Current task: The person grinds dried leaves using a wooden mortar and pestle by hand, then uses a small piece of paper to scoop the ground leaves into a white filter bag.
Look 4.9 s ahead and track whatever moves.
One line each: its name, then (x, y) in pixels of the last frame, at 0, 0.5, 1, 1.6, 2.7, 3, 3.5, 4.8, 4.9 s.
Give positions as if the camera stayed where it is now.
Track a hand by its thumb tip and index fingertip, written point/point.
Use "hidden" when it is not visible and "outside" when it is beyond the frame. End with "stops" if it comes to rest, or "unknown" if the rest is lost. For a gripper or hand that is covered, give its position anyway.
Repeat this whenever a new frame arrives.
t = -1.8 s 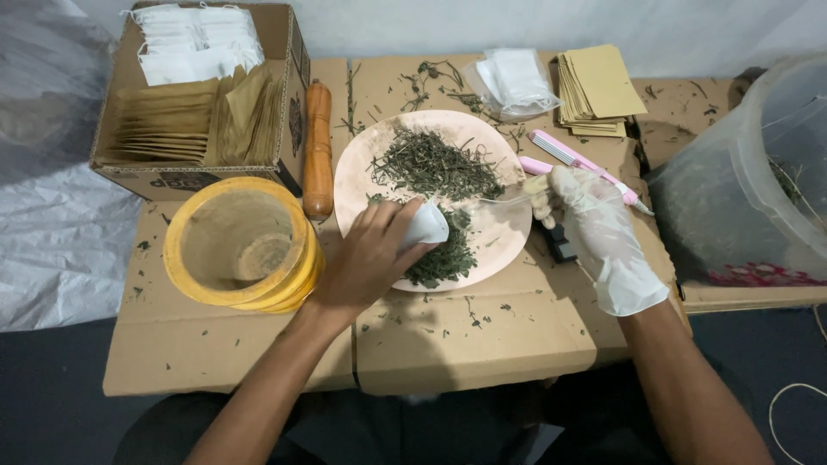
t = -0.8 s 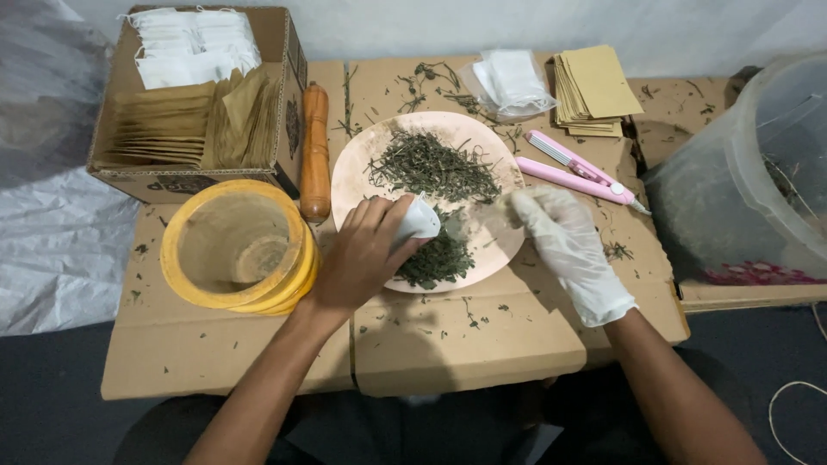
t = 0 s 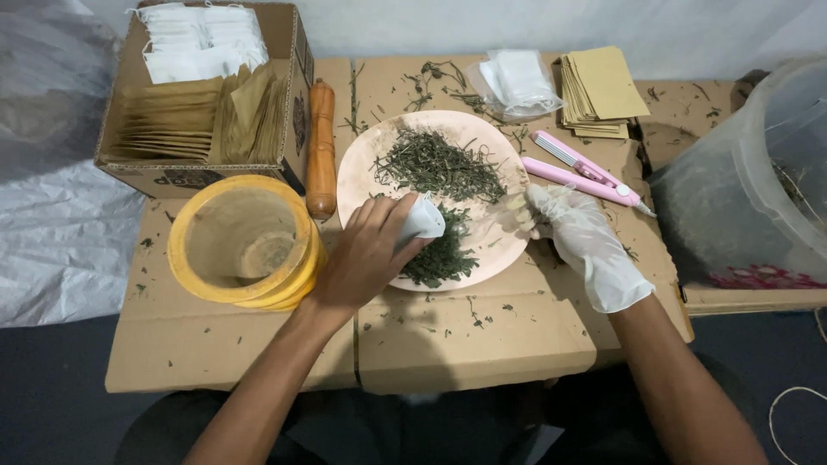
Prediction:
clear plastic spoon: (491, 213) (494, 203) (472, 219) (466, 225) (499, 191) (490, 208) (491, 211) stops
right hand: (522, 188)/(518, 200) (545, 171)/(534, 184) (492, 209)/(482, 206) (485, 235)/(473, 232) (530, 180)/(521, 179) (518, 200)/(515, 204) (522, 197)/(517, 202) (531, 184)/(528, 200) (536, 178)/(532, 197)

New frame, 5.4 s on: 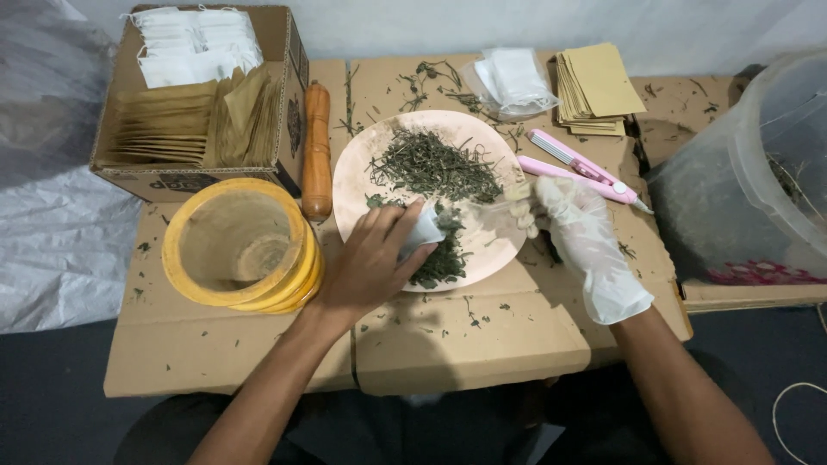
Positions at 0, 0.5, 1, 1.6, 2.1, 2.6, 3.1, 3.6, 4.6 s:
white filter bag: (424, 227) (432, 232) (437, 233) (435, 228) (437, 225) (428, 221) (430, 219) (430, 218) (410, 208)
clear plastic spoon: (492, 212) (475, 218) (475, 213) (475, 214) (477, 217) (494, 196) (481, 209) (480, 210) (492, 197)
left hand: (433, 248)/(425, 201) (441, 250)/(434, 206) (445, 249)/(442, 208) (440, 246)/(447, 219) (441, 246)/(451, 217) (436, 239)/(426, 191) (435, 236)/(425, 190) (436, 232)/(430, 193) (415, 222)/(409, 185)
right hand: (541, 178)/(524, 191) (497, 215)/(489, 220) (502, 204)/(492, 219) (506, 201)/(495, 215) (498, 218)/(490, 221) (548, 198)/(530, 198) (510, 209)/(495, 210) (520, 204)/(508, 203) (538, 188)/(528, 191)

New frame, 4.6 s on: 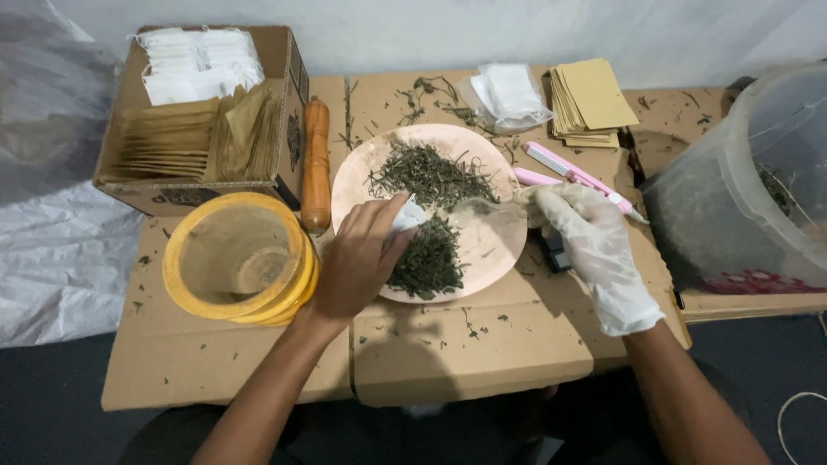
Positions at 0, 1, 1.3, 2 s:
white filter bag: (408, 217) (410, 222) (411, 225) (434, 235)
clear plastic spoon: (488, 205) (477, 221) (487, 215) (468, 220)
left hand: (413, 231)/(407, 195) (417, 238)/(406, 199) (420, 241)/(415, 196) (442, 256)/(436, 214)
right hand: (534, 196)/(525, 200) (501, 203)/(500, 216) (525, 188)/(521, 203) (495, 220)/(483, 219)

